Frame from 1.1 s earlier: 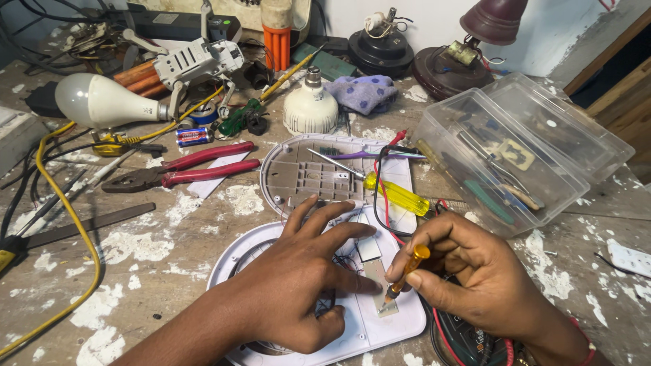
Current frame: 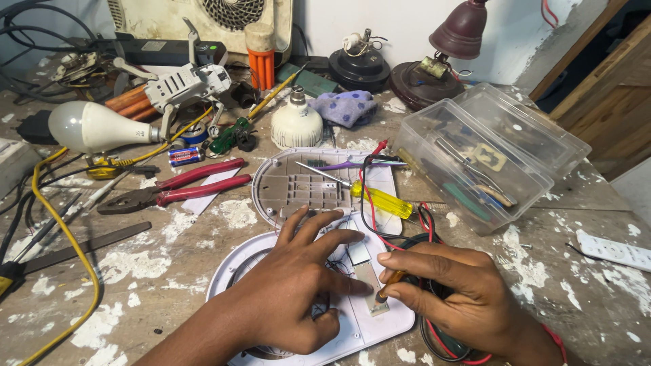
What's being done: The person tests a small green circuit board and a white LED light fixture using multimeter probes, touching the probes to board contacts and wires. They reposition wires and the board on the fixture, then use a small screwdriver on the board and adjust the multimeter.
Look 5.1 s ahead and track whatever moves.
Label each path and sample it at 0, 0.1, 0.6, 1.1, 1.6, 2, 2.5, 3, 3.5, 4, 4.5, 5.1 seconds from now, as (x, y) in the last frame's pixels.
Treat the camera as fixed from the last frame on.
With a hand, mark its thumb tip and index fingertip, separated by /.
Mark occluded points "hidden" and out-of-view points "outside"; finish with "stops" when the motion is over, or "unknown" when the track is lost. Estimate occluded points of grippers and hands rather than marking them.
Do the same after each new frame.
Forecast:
right hand: (395, 294)/(385, 258) (392, 295)/(380, 255) (388, 295)/(376, 259) (391, 287)/(396, 262) (389, 289)/(396, 268) (396, 292)/(403, 271) (389, 298)/(393, 270) (386, 296)/(393, 270) (385, 298)/(399, 277) (383, 296)/(398, 279) (386, 294)/(395, 270) (383, 300)/(395, 277)

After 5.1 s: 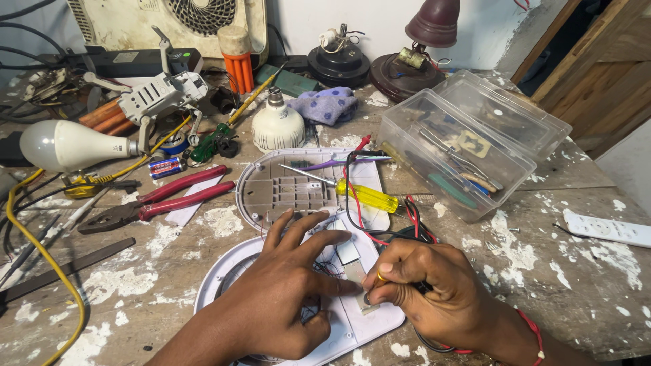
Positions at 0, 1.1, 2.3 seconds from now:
small amber screwdriver: (377, 283) (371, 272) (375, 203)
left hand: (317, 325)/(353, 297) (311, 327)/(349, 293) (357, 242)/(351, 249)
right hand: (374, 296)/(383, 272) (376, 277)/(382, 258) (376, 205)/(381, 174)

